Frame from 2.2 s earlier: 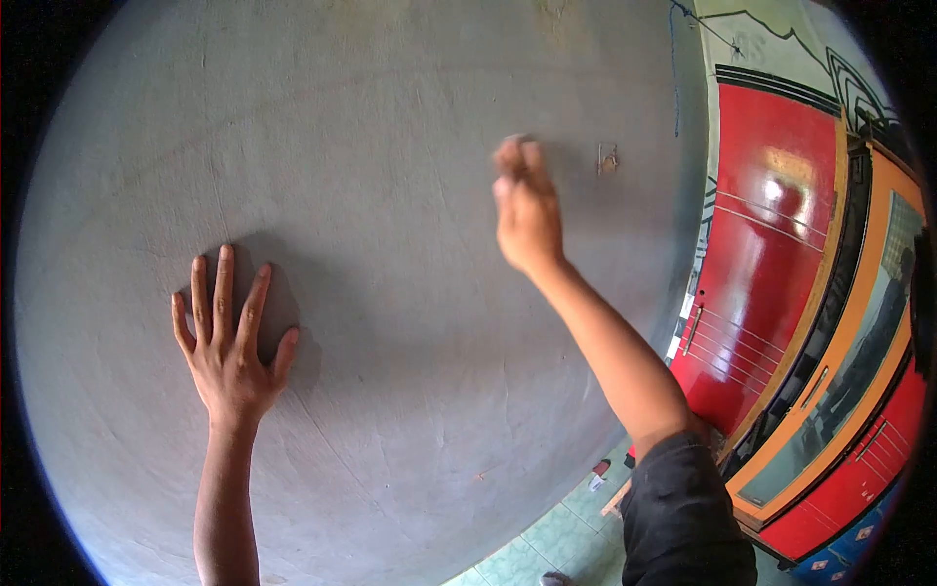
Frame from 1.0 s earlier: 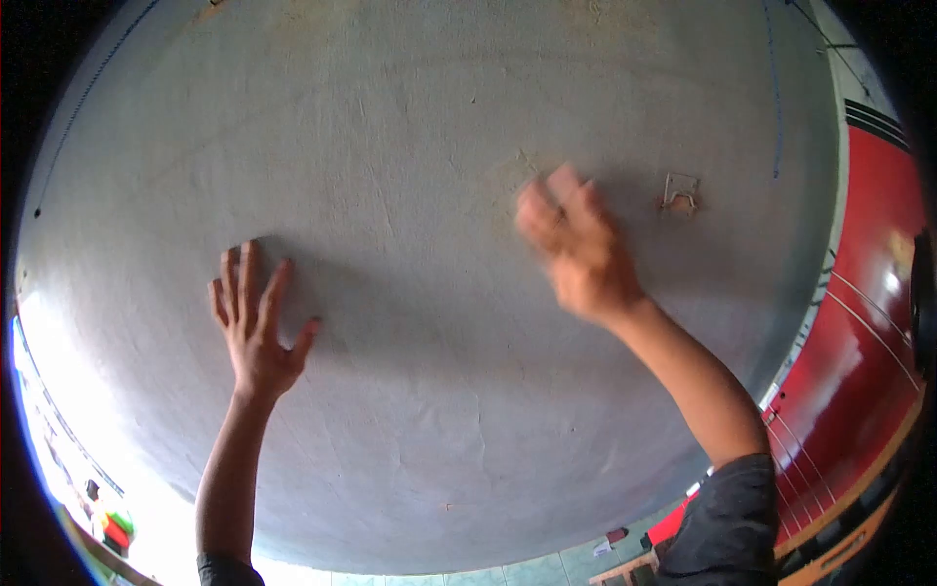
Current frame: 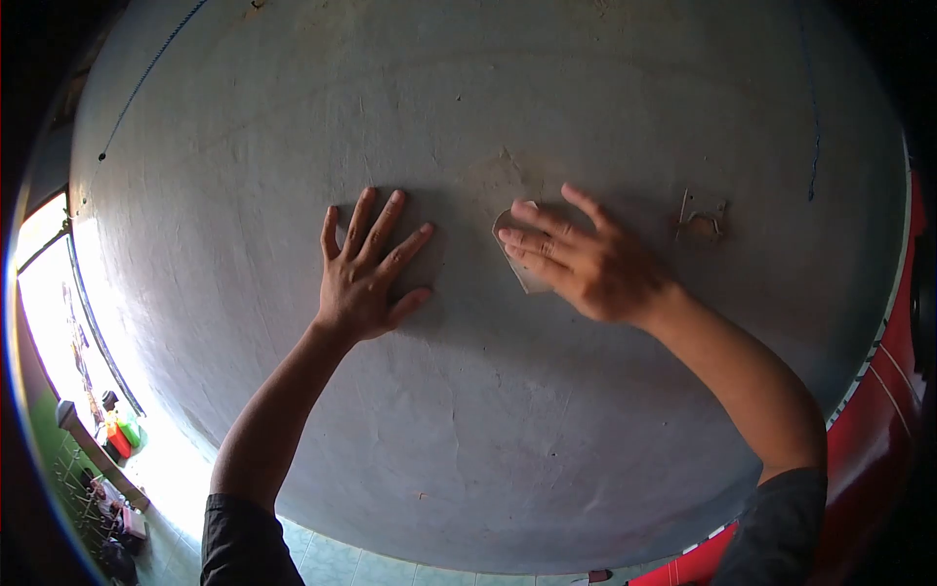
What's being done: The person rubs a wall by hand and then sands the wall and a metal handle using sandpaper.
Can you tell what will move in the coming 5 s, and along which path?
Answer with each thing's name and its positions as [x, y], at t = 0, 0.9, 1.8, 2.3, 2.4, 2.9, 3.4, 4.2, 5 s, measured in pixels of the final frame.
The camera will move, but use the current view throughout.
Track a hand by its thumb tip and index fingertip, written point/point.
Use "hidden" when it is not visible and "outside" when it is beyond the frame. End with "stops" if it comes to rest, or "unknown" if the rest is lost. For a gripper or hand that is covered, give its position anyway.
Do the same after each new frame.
small piece of sandpaper: [527, 252] [534, 154] [571, 85] [509, 167] [601, 63] [534, 210] [641, 139] [611, 45] [310, 109]
left hand: [433, 293]/[431, 227] [423, 301]/[425, 242] [413, 313]/[422, 251] unknown
right hand: [549, 250]/[519, 229] [552, 195]/[529, 174] [576, 126]/[565, 103] [536, 195]/[508, 178] [603, 102]/[590, 70] [541, 234]/[528, 200] [652, 174]/[648, 131] [592, 79]/[580, 50] [318, 146]/[308, 109]

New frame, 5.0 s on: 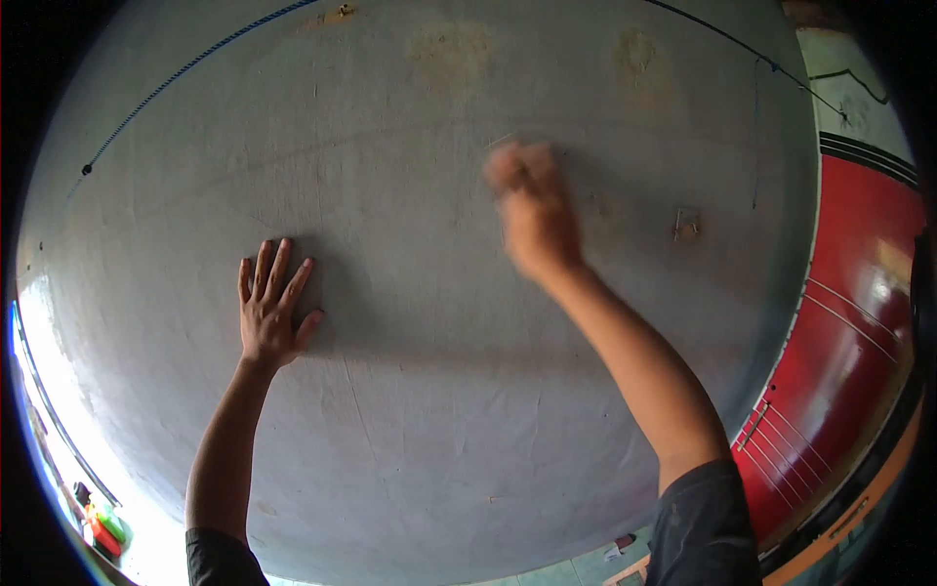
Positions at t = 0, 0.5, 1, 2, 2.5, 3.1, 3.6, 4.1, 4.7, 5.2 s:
small piece of sandpaper: [509, 158] [448, 365] [626, 373] [677, 370] [735, 343] [729, 307] [689, 299] [607, 345] [611, 361] [676, 301]
left hand: [320, 309]/[309, 258] [342, 376]/[316, 337] [464, 449]/[426, 420] [608, 391]/[577, 379] [614, 386]/[585, 378] [610, 391]/[588, 376] [508, 407]/[473, 393] [437, 439]/[397, 423] [443, 447]/[400, 436] [479, 437]/[438, 427]
right hand: [517, 192]/[509, 158] [468, 364]/[446, 349] [611, 391]/[620, 372] [675, 377]/[678, 361] [723, 353]/[729, 343] [720, 324]/[723, 309] [678, 321]/[682, 303] [607, 366]/[603, 348] [608, 379]/[608, 360] [671, 325]/[668, 306]

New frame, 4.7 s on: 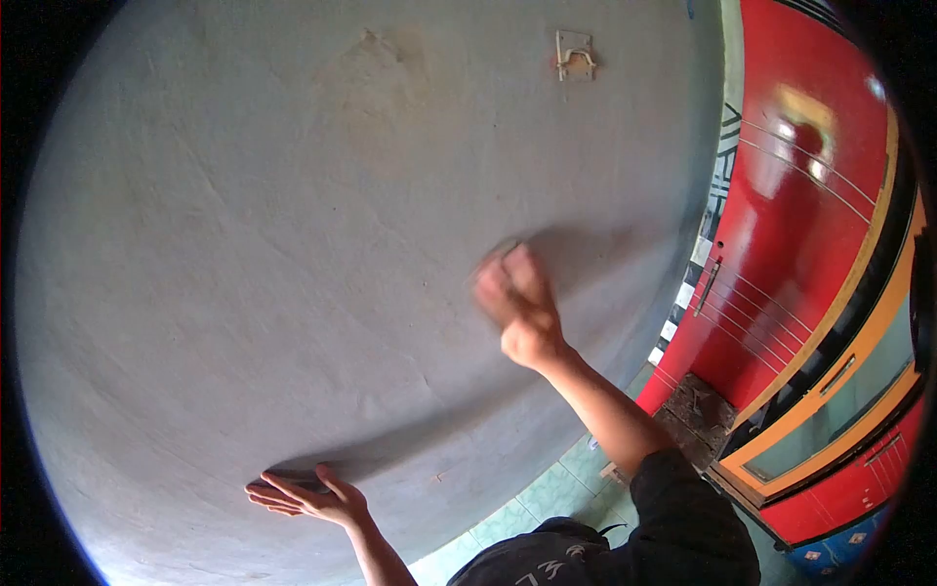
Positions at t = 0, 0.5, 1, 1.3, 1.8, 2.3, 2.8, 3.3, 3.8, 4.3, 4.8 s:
small piece of sandpaper: [498, 267] [577, 153] [678, 131] [688, 148] [611, 199] [580, 205] [472, 293] [569, 251] [458, 244] [648, 111] [644, 124]
left hand: [318, 464]/[262, 474] [351, 438]/[291, 451] [496, 330]/[441, 334] [525, 305]/[479, 301] [508, 326]/[466, 315] [319, 453]/[264, 467] [317, 467]/[260, 474] unknown
right hand: [504, 293]/[491, 268] [579, 190]/[567, 162] [668, 149]/[672, 129] [668, 162]/[671, 144] [608, 227]/[598, 201] [568, 241]/[573, 208] [460, 331]/[452, 294] [547, 276]/[560, 252] [497, 238]/[460, 216] [634, 140]/[641, 109] [645, 150]/[643, 126]

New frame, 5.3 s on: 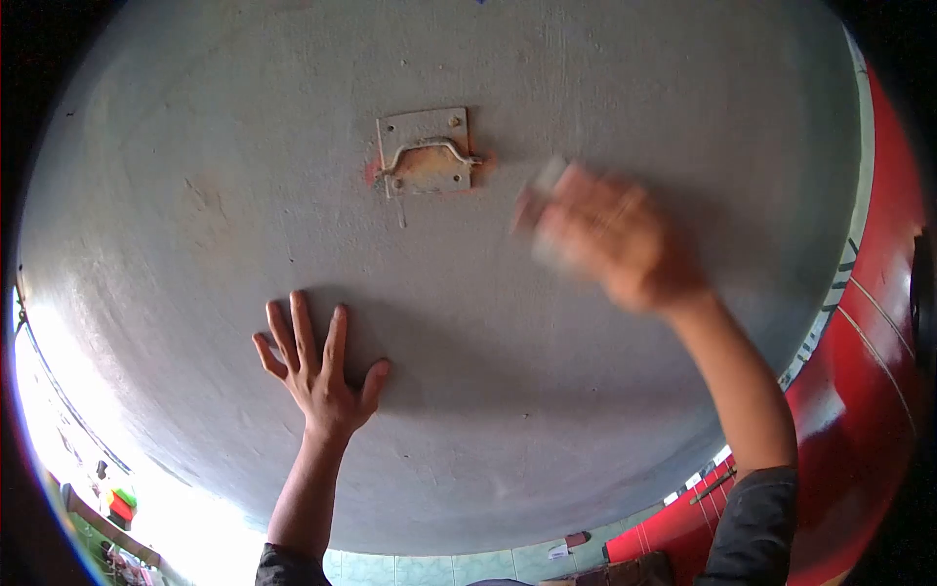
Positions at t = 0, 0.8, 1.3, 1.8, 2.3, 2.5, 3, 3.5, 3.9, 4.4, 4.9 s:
small piece of sandpaper: [548, 212] [601, 34] [606, 26] [501, 246] [301, 177] outside hidden hidden outside [317, 49] [346, 137]
left hand: [385, 359]/[342, 303] [371, 312]/[330, 251] [370, 316]/[323, 253] [335, 341]/[304, 282] [232, 369]/[191, 329] [210, 393]/[168, 361] [179, 400]/[135, 363] [180, 400]/[140, 362] [178, 401]/[140, 362] [173, 398]/[135, 361] [190, 393]/[156, 354]
right hand: [591, 234]/[554, 211] [618, 97]/[589, 56] [632, 72]/[610, 30] [536, 281]/[505, 248] [347, 244]/[299, 212] [349, 66]/[304, 5] unknown

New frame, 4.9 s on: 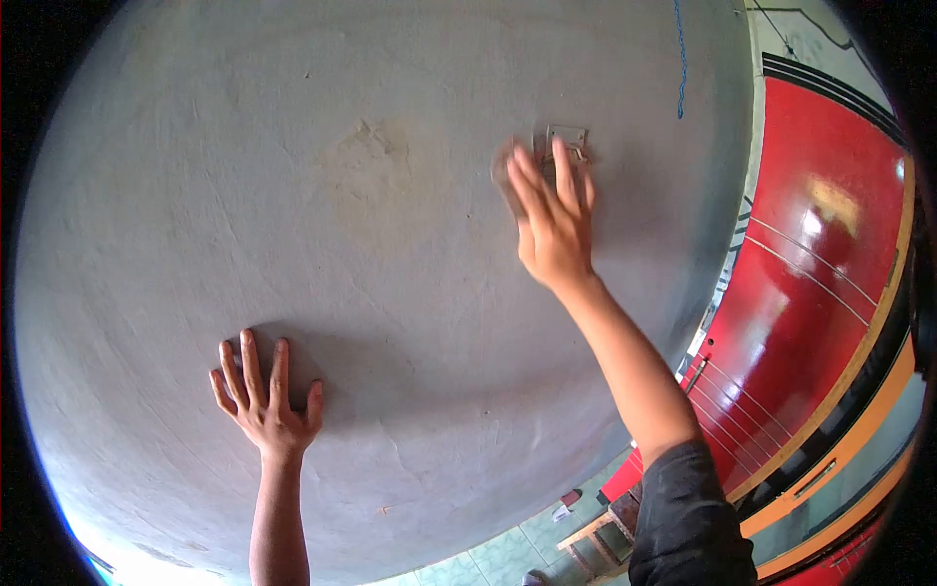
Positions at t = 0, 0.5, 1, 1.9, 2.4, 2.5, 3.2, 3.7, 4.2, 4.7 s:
small piece of sandpaper: [511, 170] [524, 145] [526, 137] [529, 92] [505, 57] [551, 53] [619, 102] [665, 115] [651, 40] [580, 71]
left hand: [312, 377]/[282, 339] [321, 373]/[291, 335] [327, 371]/[295, 335] [326, 372]/[297, 335] [320, 375]/[297, 339] [321, 377]/[297, 341] [334, 375]/[315, 337] [504, 394]/[537, 315] [504, 323]/[517, 240] [572, 151]/[593, 81]
right hand: [523, 206]/[510, 162] [522, 187]/[525, 143] [521, 180]/[525, 139] [521, 135]/[529, 93] [510, 99]/[502, 57] [537, 92]/[547, 47] [605, 128]/[610, 103] [677, 156]/[681, 125] [650, 75]/[649, 50] [590, 131]/[591, 100]

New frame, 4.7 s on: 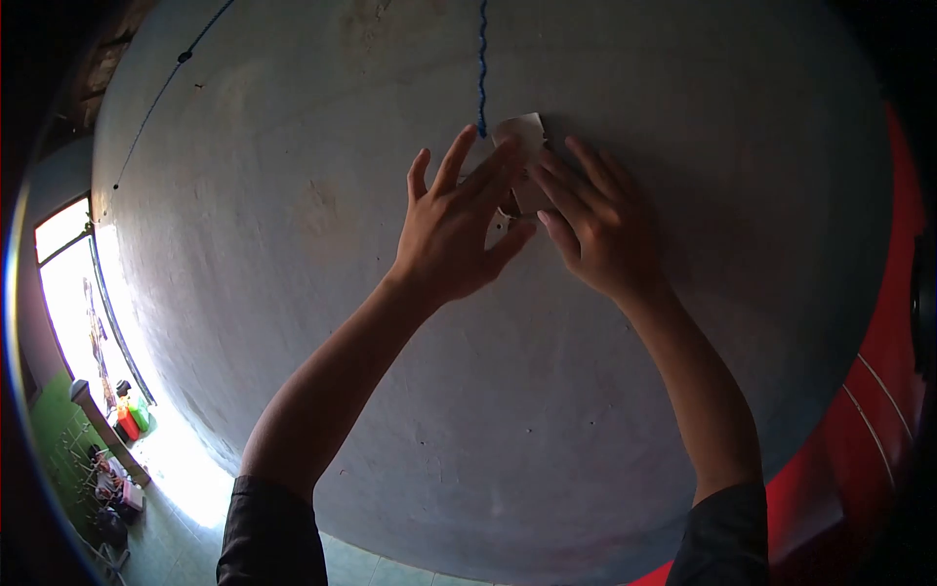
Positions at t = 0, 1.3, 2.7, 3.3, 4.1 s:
small piece of sandpaper: [520, 144] [422, 62] [458, 90] [504, 59] [593, 139]
left hand: [520, 230]/[527, 153] [419, 101]/[430, 66] [439, 119]/[474, 94] [491, 114]/[520, 82] [559, 161]/[605, 136]
right hand: [548, 212]/[546, 175] [654, 257]/[657, 221] [659, 269]/[660, 235] [729, 315]/[744, 287] [731, 331]/[747, 304]

